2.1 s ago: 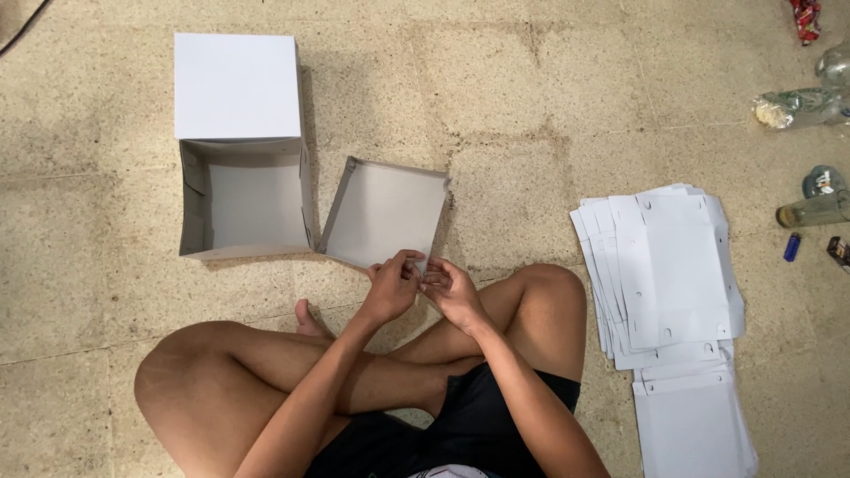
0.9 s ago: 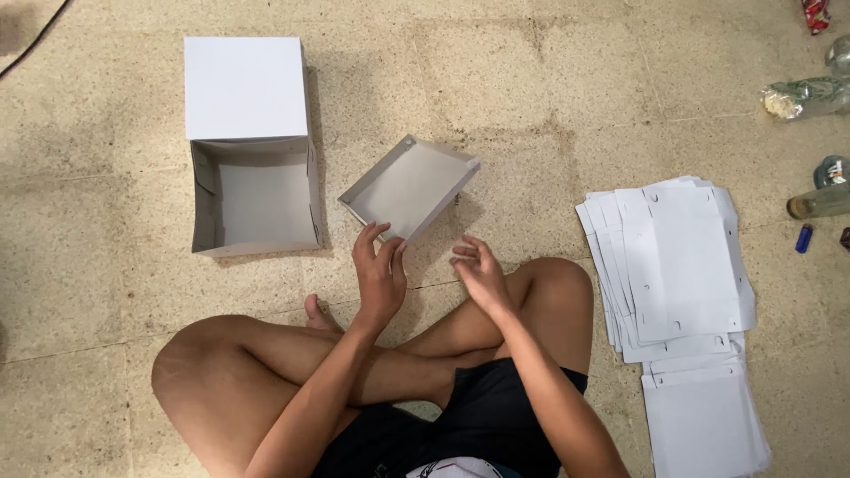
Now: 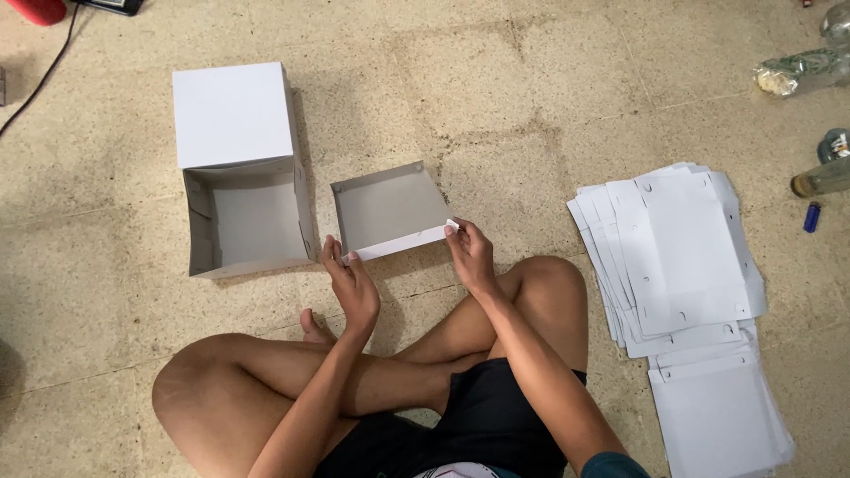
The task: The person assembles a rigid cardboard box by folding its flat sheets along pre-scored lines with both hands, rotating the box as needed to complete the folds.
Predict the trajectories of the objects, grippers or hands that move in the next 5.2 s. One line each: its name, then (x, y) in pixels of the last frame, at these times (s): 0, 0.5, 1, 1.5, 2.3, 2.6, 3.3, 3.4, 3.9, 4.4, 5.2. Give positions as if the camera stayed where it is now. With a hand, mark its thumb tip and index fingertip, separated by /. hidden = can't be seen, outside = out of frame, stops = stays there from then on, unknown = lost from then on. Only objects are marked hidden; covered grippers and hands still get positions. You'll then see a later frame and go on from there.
shallow white cardboard box lid: (390, 210) (393, 209) (399, 210) (418, 209) (394, 229) (378, 238) (368, 252) (366, 254) (363, 266) (363, 272) (370, 255)
left hand: (350, 255)/(329, 238) (354, 259)/(343, 239) (360, 256)/(351, 240) (400, 268)/(403, 246) (428, 288)/(432, 288) (433, 293)/(432, 290) (429, 289)/(429, 285) stops
right hand: (448, 229)/(451, 220) (449, 231)/(452, 213) (454, 231)/(455, 218) (455, 252)/(454, 234) (421, 298)/(435, 265) (423, 293)/(434, 265) (424, 292)/(435, 287) (423, 293)/(434, 290) (431, 290)/(434, 283) (437, 288)/(434, 282) (437, 286)/(437, 282)

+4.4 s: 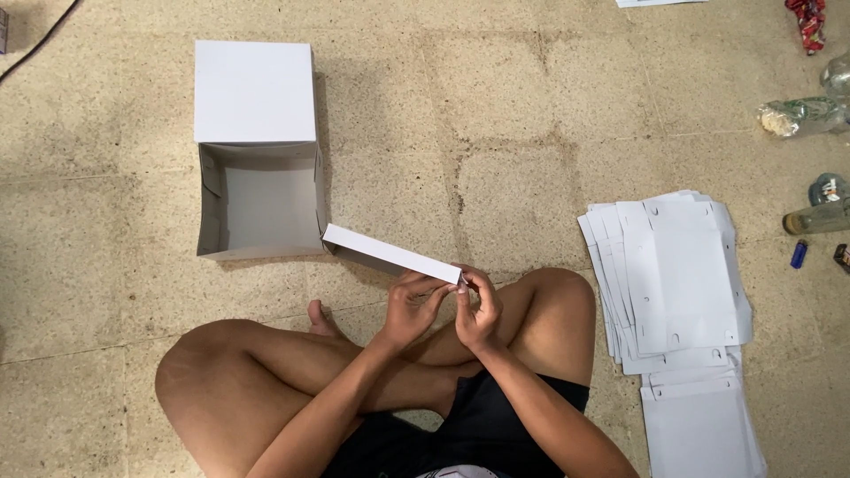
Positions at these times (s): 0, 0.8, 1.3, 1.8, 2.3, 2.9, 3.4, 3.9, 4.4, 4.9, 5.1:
shallow white cardboard box lid: (390, 260) (400, 244) (398, 245) (397, 240) (393, 248) (399, 242) (398, 242) (397, 250) (400, 238) stops

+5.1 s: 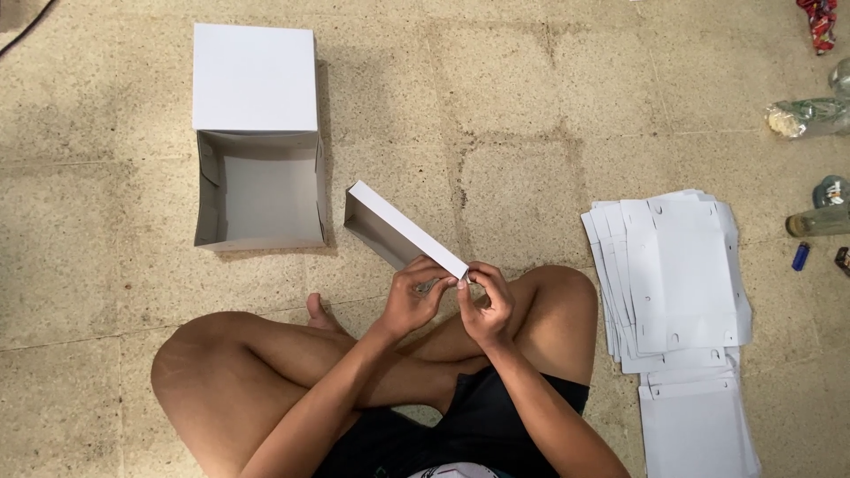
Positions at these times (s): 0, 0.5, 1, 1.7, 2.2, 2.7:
shallow white cardboard box lid: (402, 235) (397, 237) (390, 251) stops
right hand: (462, 277)/(463, 278) (458, 280)/(460, 276) (460, 279)/(460, 274) (452, 281)/(459, 261) (448, 281)/(452, 259) (446, 284)/(449, 262)

